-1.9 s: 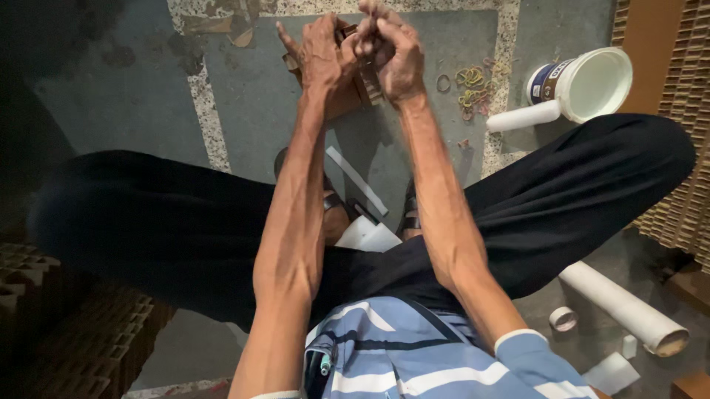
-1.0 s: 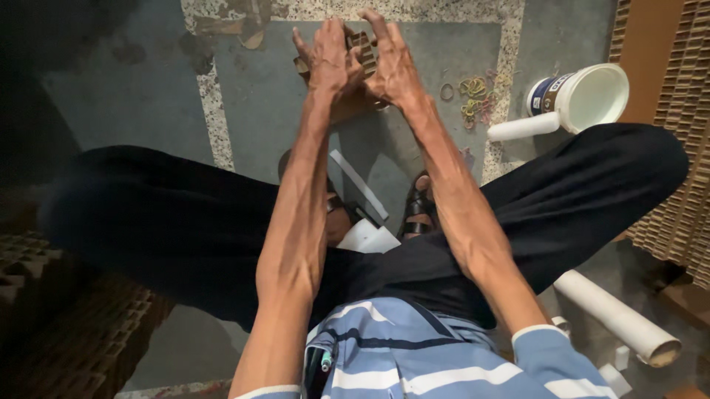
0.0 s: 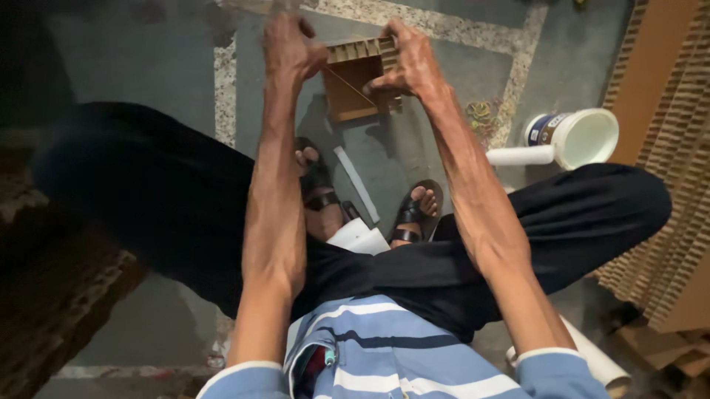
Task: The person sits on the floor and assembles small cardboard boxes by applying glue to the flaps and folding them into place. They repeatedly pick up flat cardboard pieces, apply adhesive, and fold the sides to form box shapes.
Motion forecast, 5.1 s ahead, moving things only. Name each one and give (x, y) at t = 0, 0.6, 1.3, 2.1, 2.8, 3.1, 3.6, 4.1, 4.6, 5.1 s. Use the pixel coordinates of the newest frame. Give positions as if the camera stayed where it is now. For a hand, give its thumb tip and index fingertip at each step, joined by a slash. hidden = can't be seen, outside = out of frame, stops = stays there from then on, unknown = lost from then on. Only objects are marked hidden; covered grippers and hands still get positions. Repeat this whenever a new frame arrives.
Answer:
folded honeycomb cardboard corner box: (359, 78) (352, 77) (358, 66) (360, 77) (369, 74) (375, 71) (374, 79) (361, 82) (374, 64) (362, 68)
thin tan rubber band: (346, 84) (357, 97) hidden hidden hidden hidden hidden hidden hidden (366, 53)
left hand: (310, 43)/(309, 35) (304, 62)/(297, 63) (378, 79)/(361, 76) (409, 87)/(383, 98) (412, 100)/(391, 98) (415, 101)/(393, 94) (416, 109)/(385, 102) (414, 101)/(381, 111) (385, 90)/(370, 85) (322, 66)/(334, 53)
right hand: (370, 84)/(387, 34) (362, 87)/(380, 39) (378, 84)/(427, 36) (376, 120)/(393, 102) (387, 113)/(388, 106) (385, 114)/(388, 108) (381, 115)/(387, 109) (373, 117)/(385, 112) (386, 124)/(389, 106) (463, 131)/(459, 136)

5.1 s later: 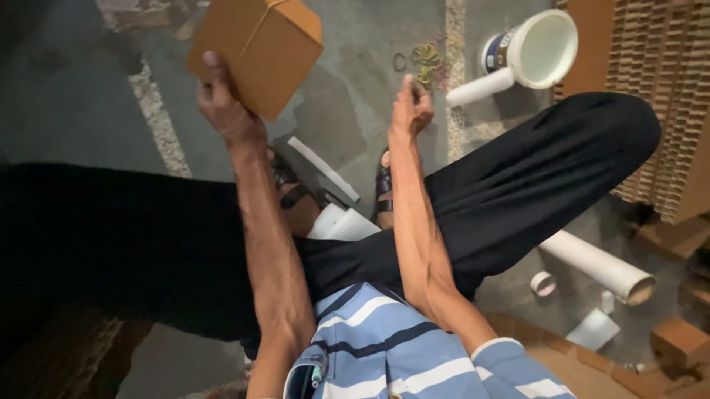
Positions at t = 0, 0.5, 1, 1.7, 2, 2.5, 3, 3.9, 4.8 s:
folded honeycomb cardboard corner box: (257, 51) (287, 48) (287, 49) (294, 81) (301, 97) (310, 102) (315, 105) stops
thin white foam strip: (324, 168) (324, 168) (324, 168) (399, 86) (363, 105) (368, 111) (370, 115) (371, 119) (362, 122)
thin tan rubber band: (255, 33) (264, 11) (282, 9) (301, 75) (310, 89) (322, 96) (328, 98) stops
left hand: (208, 65)/(223, 44) (222, 58)/(251, 35) (226, 59)/(255, 39) (251, 66)/(262, 65) (264, 75)/(277, 76) (281, 79)/(284, 77) (288, 84)/(288, 82) (288, 89)/(285, 79) (291, 93)/(285, 82)
right hand: (409, 77)/(408, 83) (418, 62)/(418, 63) (341, 102)/(349, 100) (394, 52)/(391, 38) (353, 63)/(353, 43) (365, 66)/(358, 37) (364, 66)/(354, 27) (366, 69)/(358, 23) (404, 74)/(360, 34)

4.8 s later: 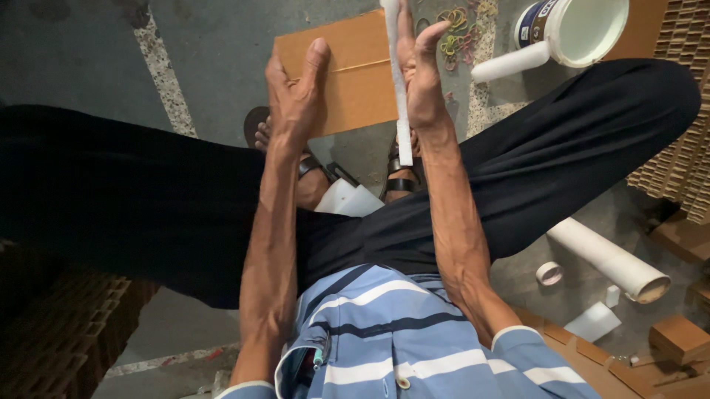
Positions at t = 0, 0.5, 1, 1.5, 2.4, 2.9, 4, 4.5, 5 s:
folded honeycomb cardboard corner box: (344, 73) (345, 74) (344, 75) (344, 74) (343, 73) (344, 72) (346, 68) (348, 65) (355, 62)
thin white foam strip: (398, 82) (400, 83) (400, 84) (399, 83) (398, 83) (399, 82) (406, 71) (408, 73) (417, 69)
thin tan rubber band: (362, 65) (364, 69) (363, 68) (363, 67) (363, 66) (363, 65) (368, 61) (371, 59) (378, 54)
left hand: (323, 53)/(315, 44) (328, 51)/(320, 48) (330, 54)/(321, 50) (329, 53)/(322, 49) (329, 52)/(322, 48) (330, 52)/(320, 46) (334, 32)/(319, 31) (336, 31)/(321, 27) (336, 29)/(322, 19)
right hand: (444, 37)/outside (443, 37)/(381, 6) (443, 39)/(382, 4) (443, 38)/(386, 1) (438, 39)/outside (435, 36)/outside outside outside outside

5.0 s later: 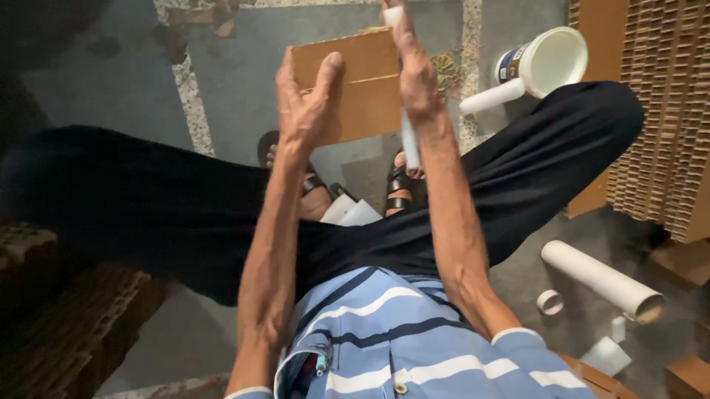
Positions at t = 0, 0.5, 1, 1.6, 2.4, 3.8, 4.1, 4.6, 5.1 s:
folded honeycomb cardboard corner box: (349, 86) (345, 87) (347, 101) (350, 94) (351, 93) (349, 95) (348, 91) (348, 95) (358, 99)
thin white foam strip: (403, 91) (398, 91) (399, 101) (403, 96) (404, 92) (418, 148) (426, 152) (442, 158) (442, 120)
thin tan rubber band: (369, 80) (366, 80) (369, 94) (372, 87) (372, 81) (363, 89) (361, 82) (362, 90) (374, 94)
left hand: (332, 58)/(320, 52) (332, 61)/(322, 56) (338, 70)/(328, 66) (335, 67)/(327, 61) (338, 65)/(330, 58) (308, 72)/(324, 72) (306, 73)/(320, 79) (307, 71)/(321, 71) (329, 74)/(336, 72)
right hand: (404, 27)/outside (403, 31)/outside (408, 30)/outside (400, 36)/outside (401, 7)/outside (369, 159)/(400, 78) (366, 160)/(417, 65) (379, 153)/(418, 74) (385, 135)/(419, 53)

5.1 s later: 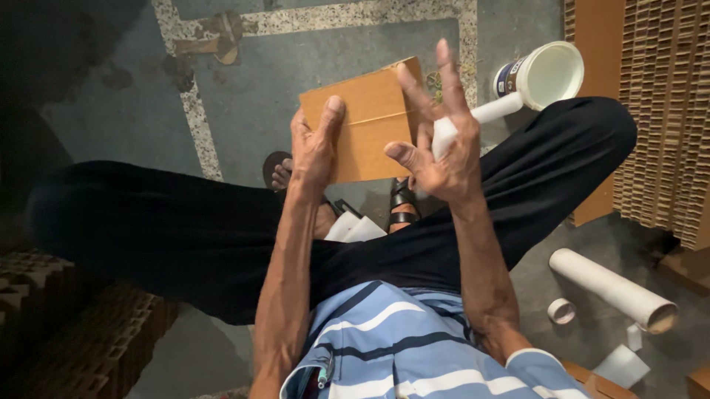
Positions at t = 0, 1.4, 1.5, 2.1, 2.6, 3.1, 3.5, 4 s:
folded honeycomb cardboard corner box: (362, 122) (354, 99) (356, 91) (373, 25) hidden hidden hidden hidden
thin white foam strip: (442, 142) (459, 154) (470, 173) (438, 125) (522, 86) (358, 92) (368, 94) (365, 102)
thin tan rubber band: (377, 117) (373, 102) (377, 91) hidden hidden hidden hidden hidden
stack of flat honeycomb cardboard pieces: (94, 341) (94, 341) (94, 341) (94, 341) (94, 341) (94, 341) (26, 390) (55, 378)
left hand: (334, 101)/(341, 98) (323, 79)/(330, 74) (320, 73)/(324, 67) (424, 85)/(390, 32) (46, 352)/outside (10, 367)/(0, 366) (51, 312)/(52, 304) (70, 315)/(78, 302)
right hand: (387, 157)/(417, 80) (415, 158)/(445, 92) (432, 147)/(471, 96) (421, 73)/(441, 68) (452, 56)/(471, 43) (343, 99)/(358, 90) (352, 105)/(360, 92) (351, 112)/(357, 98)

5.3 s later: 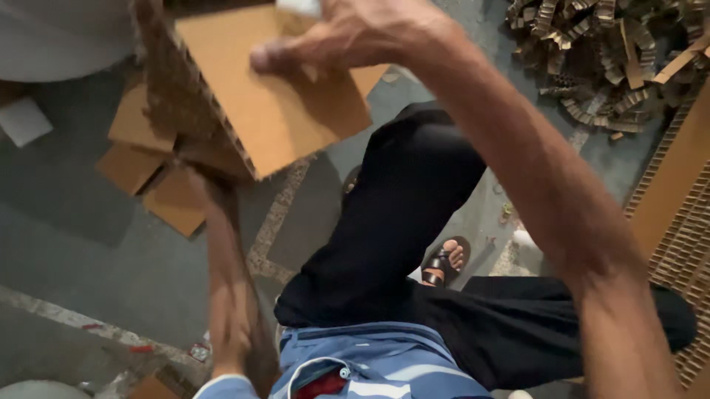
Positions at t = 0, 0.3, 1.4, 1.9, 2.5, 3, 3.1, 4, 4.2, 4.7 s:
thin white foam strip: (297, 7) (327, 16) (387, 107) (421, 117) (506, 308) stops
thick white foam glue applicator: (524, 239) (524, 239) (524, 239) (524, 239) (524, 239) (524, 239) (524, 239) (645, 324) (620, 303) (634, 327)
stack of flat honeycomb cardboard pieces: (244, 94) (242, 72) (365, 42) (351, 51) stops
flat three-panel cardboard piece: hidden hidden (146, 167) (227, 90) (487, 128) (463, 204) (470, 200) (447, 183) (439, 180) (458, 172)
left hand: (182, 160)/(206, 142) (211, 119)/(239, 95) (142, 209)/(142, 193) (237, 151)/(212, 134) (478, 182)/(489, 132) (471, 199)/(472, 178) (455, 185)/(459, 174) (439, 168)/(426, 151) (431, 183)/(411, 155) (454, 165)/(441, 145)
right hand: (264, 74)/(300, 20) (318, 71)/(337, 21) (380, 88)/(388, 57) (405, 102)/(405, 108) (515, 281)/(495, 221) (502, 255)/(534, 228) (510, 249)/(526, 227) (649, 312)/(628, 315) (640, 312)/(618, 313) (643, 324)/(617, 329)

